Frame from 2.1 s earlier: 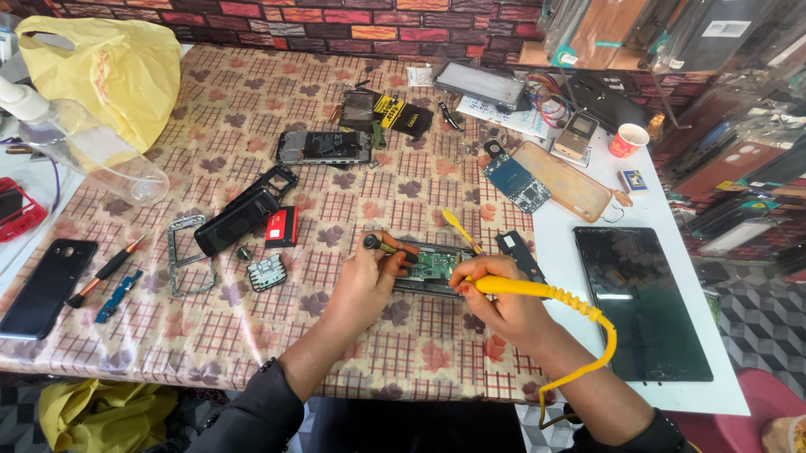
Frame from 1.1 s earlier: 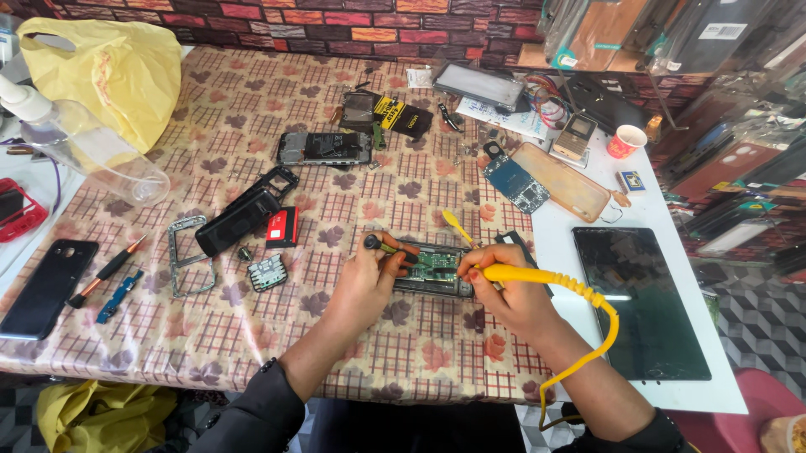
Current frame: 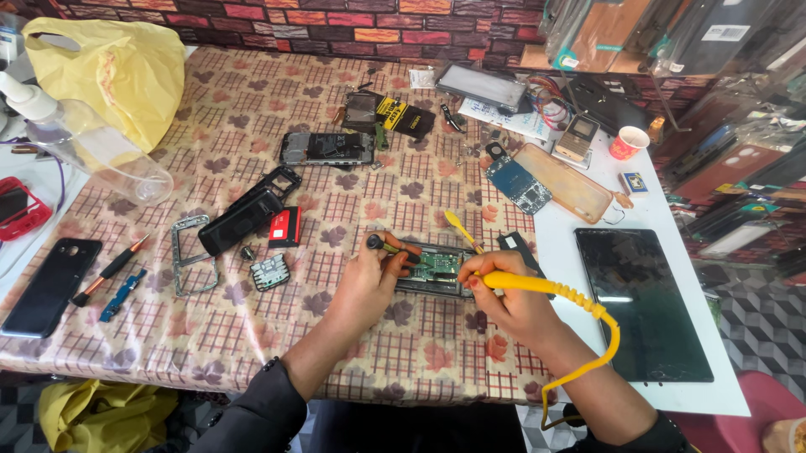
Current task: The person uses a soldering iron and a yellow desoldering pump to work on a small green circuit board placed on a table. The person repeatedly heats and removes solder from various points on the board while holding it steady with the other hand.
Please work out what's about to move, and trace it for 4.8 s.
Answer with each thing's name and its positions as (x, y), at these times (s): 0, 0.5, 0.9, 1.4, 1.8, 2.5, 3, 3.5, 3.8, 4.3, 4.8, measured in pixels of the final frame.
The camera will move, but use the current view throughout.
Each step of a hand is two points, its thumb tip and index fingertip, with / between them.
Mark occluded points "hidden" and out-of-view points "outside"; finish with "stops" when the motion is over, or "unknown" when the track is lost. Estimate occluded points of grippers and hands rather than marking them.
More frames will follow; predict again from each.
yellow soldering iron: (509, 281) (509, 280) (510, 280) (509, 278) (508, 280) (507, 279) (506, 284) (505, 284) (504, 285) (502, 280) (495, 269)
small black and yellow screwdriver: (390, 249) (390, 248) (389, 248) (388, 248) (388, 248) (389, 247) (390, 248) (388, 248) (388, 248) (363, 239) (366, 241)
left hand: (401, 256)/(394, 245) (401, 256)/(394, 244) (401, 255)/(394, 244) (401, 255)/(394, 244) (401, 256)/(394, 244) (400, 255)/(393, 244) (400, 255)/(394, 244) (399, 255)/(392, 244) (399, 255)/(392, 245) (370, 244)/(364, 242) (374, 247)/(364, 239)

